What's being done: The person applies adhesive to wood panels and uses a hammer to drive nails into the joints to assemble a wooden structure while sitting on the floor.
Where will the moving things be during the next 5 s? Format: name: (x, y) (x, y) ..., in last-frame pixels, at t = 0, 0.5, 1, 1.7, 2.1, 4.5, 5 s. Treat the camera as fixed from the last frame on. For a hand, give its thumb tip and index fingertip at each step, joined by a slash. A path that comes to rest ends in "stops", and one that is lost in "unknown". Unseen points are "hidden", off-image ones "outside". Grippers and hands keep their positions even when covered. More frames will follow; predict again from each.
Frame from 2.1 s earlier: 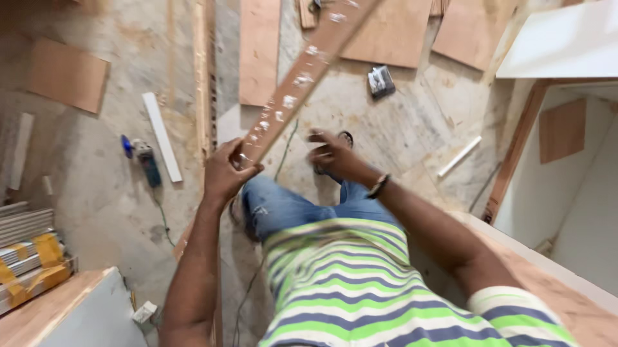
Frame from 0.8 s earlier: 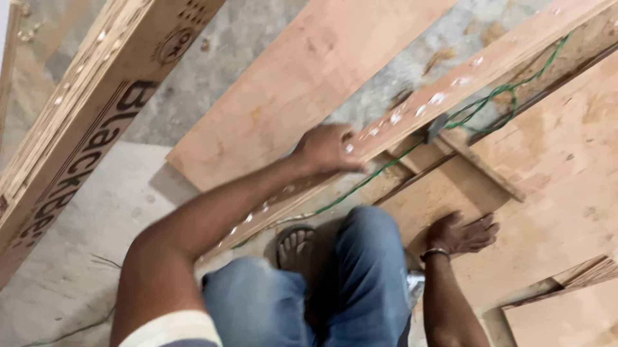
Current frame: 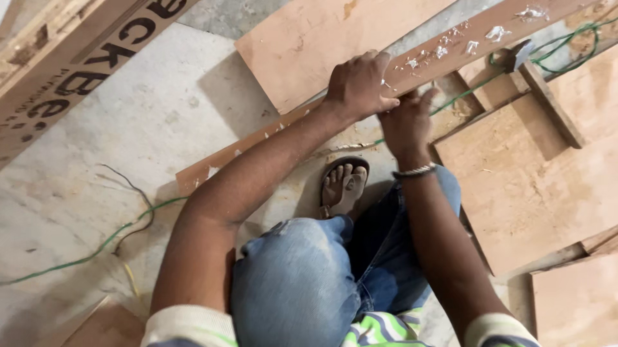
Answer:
narrow wood strip with glue dabs: (425, 63) (398, 69) (423, 66) (416, 72) (411, 76) (358, 61) (360, 61)
long plywood panel: (328, 34) (328, 34) (328, 34) (299, 62) (310, 37) (296, 44) (329, 24)
left hand: (391, 104)/(380, 62) (319, 144)/(299, 83) (352, 142)/(331, 102) (261, 75)/(263, 91) (254, 78)/(256, 92) (286, 116)/(268, 110) (288, 116)/(269, 110)
right hand: (438, 92)/(408, 70) (486, 41)/(459, 21) (489, 61)/(453, 40) (499, 42)/(485, 34) (511, 61)/(499, 41) unknown

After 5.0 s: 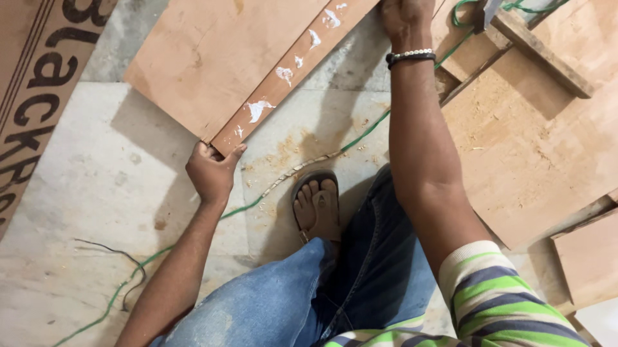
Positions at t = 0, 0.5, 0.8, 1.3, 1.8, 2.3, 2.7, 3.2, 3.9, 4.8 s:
narrow wood strip with glue dabs: (299, 63) (304, 48) (309, 34) (329, 14) (326, 13) (332, 9) (331, 11) (321, 9) (287, 32) (270, 61)
long plywood panel: (222, 53) (230, 31) (234, 7) outside outside outside outside outside (232, 43) (235, 71)
left hand: (244, 146)/(223, 146) (240, 144)/(219, 140) (199, 110)/(173, 117) (185, 101)/(180, 99) (190, 103)/(186, 108) (195, 103)/(190, 110) (188, 103)/(185, 109) (191, 104)/(185, 110) (250, 117)/(217, 107) (251, 114)/(202, 99)

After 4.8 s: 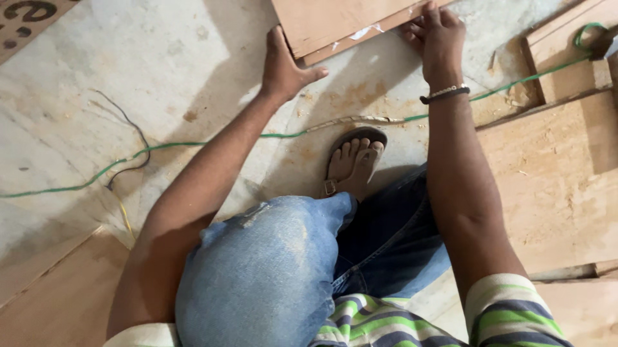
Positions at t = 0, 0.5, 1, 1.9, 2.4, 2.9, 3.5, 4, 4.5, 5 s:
narrow wood strip with glue dabs: (377, 27) (361, 35) (359, 35) outside outside outside outside outside outside outside
long plywood panel: (338, 17) (330, 21) (327, 17) outside outside outside outside outside outside outside
left hand: (325, 71)/(286, 28) (319, 57)/(288, 30) (319, 57)/(289, 28) (331, 51)/(299, 22) (335, 49)/(302, 19) (338, 47)/(305, 12) (337, 43)/(304, 10) (337, 42)/(304, 10) (334, 46)/(301, 15) (337, 49)/(304, 19)
right hand: (433, 1)/(422, 12) (424, 6)/(414, 13) (421, 13)/(413, 17) (573, 141)/(585, 147) outside outside outside outside outside outside

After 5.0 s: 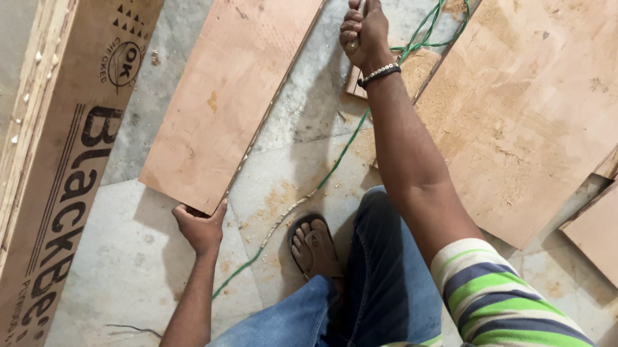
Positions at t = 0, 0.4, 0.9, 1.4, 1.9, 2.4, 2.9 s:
narrow wood strip with glue dabs: (275, 94) (275, 96) (271, 97) (249, 134) (234, 167) hidden hidden
long plywood panel: (231, 89) (231, 90) (229, 90) (213, 135) (223, 171) (230, 180) (236, 176)
wooden-handled hammer: (362, 6) (361, 6) (360, 11) (322, 66) (252, 206) (260, 201) (231, 235)
left hand: (225, 201)/(190, 205) (226, 199)/(192, 202) (227, 197)/(191, 198) (229, 197)/(198, 202) (230, 199)/(198, 204) (229, 202)/(217, 205) (208, 208)/(213, 211)
right hand: outside/(358, 4) outside/(355, 5) outside/(355, 8) (325, 80)/(315, 91) (276, 225)/(274, 239) (297, 211)/(302, 200) (269, 241)/(253, 228)

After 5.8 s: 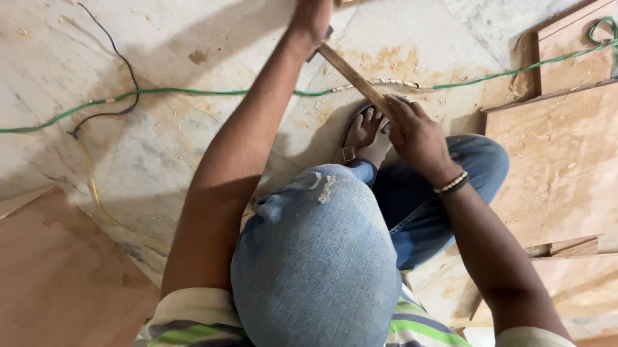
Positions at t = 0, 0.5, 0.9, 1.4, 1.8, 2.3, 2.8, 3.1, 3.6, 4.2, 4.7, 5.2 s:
long plywood panel: hidden hidden hidden (340, 5) (344, 3) (349, 6) (345, 9) (348, 5) outside (343, 4) stops
wooden-handled hammer: (352, 77) (349, 71) (364, 59) (392, 85) (399, 86) (400, 91) (387, 92) (391, 91) (445, 94) (428, 100) (393, 94) (420, 100)
right hand: (393, 126)/(389, 95) (375, 128)/(375, 99) (379, 121)/(381, 97) (392, 137)/(394, 108) (392, 139)/(393, 109) (373, 136)/(374, 115) (366, 137)/(367, 120) (367, 136)/(368, 116) (394, 148)/(395, 131) (387, 160)/(389, 134) (364, 149)/(365, 122) (383, 150)/(381, 121)

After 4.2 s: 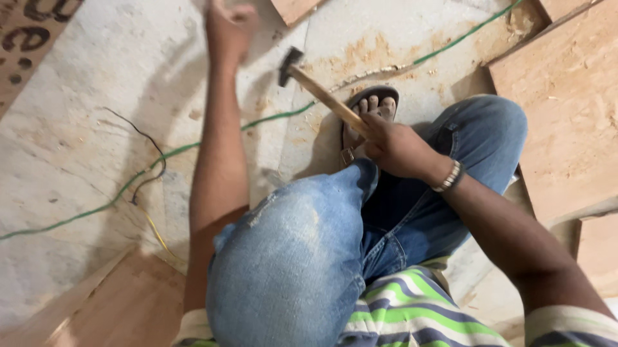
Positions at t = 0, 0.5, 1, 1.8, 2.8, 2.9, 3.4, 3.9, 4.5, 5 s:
narrow wood strip with glue dabs: hidden hidden hidden hidden (332, 1) (332, 1) (332, 1) (316, 11) (299, 11) (301, 18)
long plywood panel: (295, 9) (295, 9) (295, 9) (285, 10) outside outside outside (291, 1) (282, 7) (284, 11)
wooden-handled hammer: (323, 96) (301, 100) (311, 102) (336, 82) (360, 75) (363, 80) (361, 68) stops
left hand: (250, 11)/outside (235, 23)/(230, 17) (290, 34)/(267, 10) (292, 25)/(279, 37) (295, 38)/outside (295, 41)/outside (295, 34)/outside (291, 33)/(276, 37) (287, 27)/(274, 37) (294, 29)/(271, 39)
right hand: (368, 147)/(363, 121) (346, 142)/(339, 115) (357, 140)/(350, 111) (386, 115)/(381, 93) (381, 64)/(376, 61) (384, 65)/(377, 64) (396, 53)/(400, 46) unknown

